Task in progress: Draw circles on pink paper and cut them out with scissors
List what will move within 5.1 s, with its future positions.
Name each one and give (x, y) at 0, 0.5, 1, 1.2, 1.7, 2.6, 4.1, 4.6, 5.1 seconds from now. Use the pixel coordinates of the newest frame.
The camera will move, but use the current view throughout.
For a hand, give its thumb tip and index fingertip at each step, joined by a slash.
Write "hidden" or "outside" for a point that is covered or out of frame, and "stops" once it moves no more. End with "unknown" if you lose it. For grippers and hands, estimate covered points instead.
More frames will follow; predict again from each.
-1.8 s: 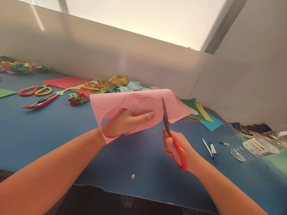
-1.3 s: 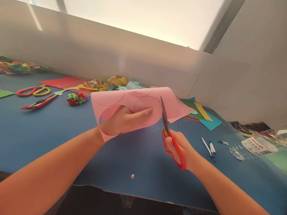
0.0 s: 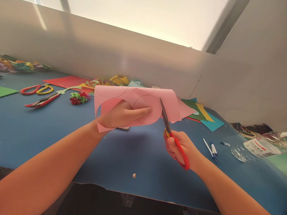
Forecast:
pink paper sheet with drawn circles: (137, 102) (136, 102) (134, 100) (134, 100) (133, 99) (142, 99) (143, 104) stops

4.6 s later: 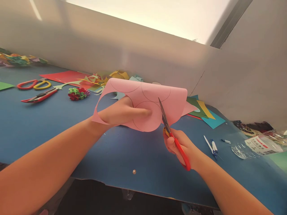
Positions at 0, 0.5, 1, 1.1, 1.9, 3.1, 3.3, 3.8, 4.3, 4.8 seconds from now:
left hand: (152, 112)/(157, 99) (151, 112)/(156, 101) (151, 112)/(155, 104) (151, 112)/(155, 103) (148, 112)/(155, 102) (146, 114)/(153, 101) (146, 113)/(153, 102) (144, 116)/(154, 102) (146, 115)/(156, 103) (147, 114)/(153, 104)
right hand: (167, 136)/(171, 144) (166, 137)/(170, 145) (165, 137)/(171, 145) (165, 137)/(171, 145) (166, 138)/(173, 145) (167, 142)/(177, 147) (167, 141)/(178, 146) (167, 141)/(180, 144) (168, 140)/(181, 145) (168, 139)/(177, 145)

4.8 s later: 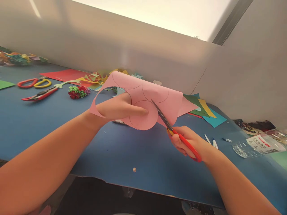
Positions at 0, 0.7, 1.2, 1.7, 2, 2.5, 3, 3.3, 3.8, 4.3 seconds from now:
pink paper sheet with drawn circles: (141, 97) (144, 100) (146, 104) stops
left hand: (148, 112)/(153, 102) (146, 120)/(154, 109) (148, 123)/(159, 112) (150, 122)/(158, 115) (149, 122)/(159, 113) (149, 122)/(156, 115) (148, 124)/(154, 118) (148, 125)/(154, 118) (147, 126)/(156, 117) (147, 127)/(161, 115)
right hand: (169, 137)/(178, 144) (168, 139)/(177, 144) (168, 141)/(177, 145) (169, 139)/(176, 146) (170, 139)/(176, 146) (169, 139)/(177, 145) (167, 139)/(177, 145) (169, 140)/(178, 146) stops

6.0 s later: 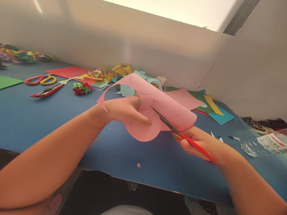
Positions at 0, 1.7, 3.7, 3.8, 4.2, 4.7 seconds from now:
pink paper sheet with drawn circles: (149, 102) hidden hidden hidden (155, 94) (155, 89)
red and yellow handled scissors: (179, 134) (178, 120) (170, 134) (170, 134) (170, 131) (168, 130)
right hand: (175, 139)/(182, 144) (172, 121)/(178, 133) (175, 140)/(168, 153) (174, 137)/(167, 151) (180, 137)/(162, 145) (177, 134)/(156, 143)

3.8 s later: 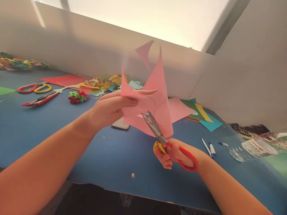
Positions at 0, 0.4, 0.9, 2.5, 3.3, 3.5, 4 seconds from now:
pink paper sheet with drawn circles: hidden (149, 106) (149, 102) (153, 110) (164, 121) (163, 116) (166, 114)
red and yellow handled scissors: (163, 142) (163, 139) (162, 139) (161, 145) (164, 143) (166, 140) (170, 138)
right hand: (166, 145)/(161, 159) (172, 145)/(157, 153) (169, 142)/(150, 151) (161, 152)/(147, 150) (162, 151)/(150, 146) (164, 148)/(153, 145) (168, 143)/(159, 144)

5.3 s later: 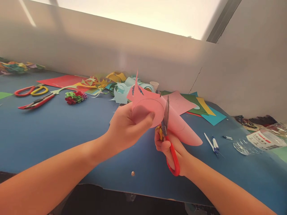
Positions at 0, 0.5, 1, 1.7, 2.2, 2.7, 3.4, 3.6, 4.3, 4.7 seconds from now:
pink paper sheet with drawn circles: (160, 112) (159, 110) (157, 110) (156, 108) (155, 107) (153, 106) (150, 106) (150, 105) (147, 103) (146, 103)
left hand: (153, 115)/(146, 125) (152, 115)/(146, 124) (153, 115)/(148, 121) (155, 111)/(149, 120) (153, 111)/(147, 119) (152, 111)/(146, 122) (155, 108)/(148, 119) (155, 108)/(149, 118) (153, 108)/(145, 121) (152, 108)/(149, 116)
right hand: (166, 141)/(160, 143) (164, 140)/(160, 145) (162, 139)/(162, 145) (162, 139)/(158, 140) (161, 140)/(155, 138) (160, 141)/(162, 144) (160, 142)/(162, 146) (161, 141)/(163, 146) (160, 142)/(167, 145) (161, 142)/(169, 145)

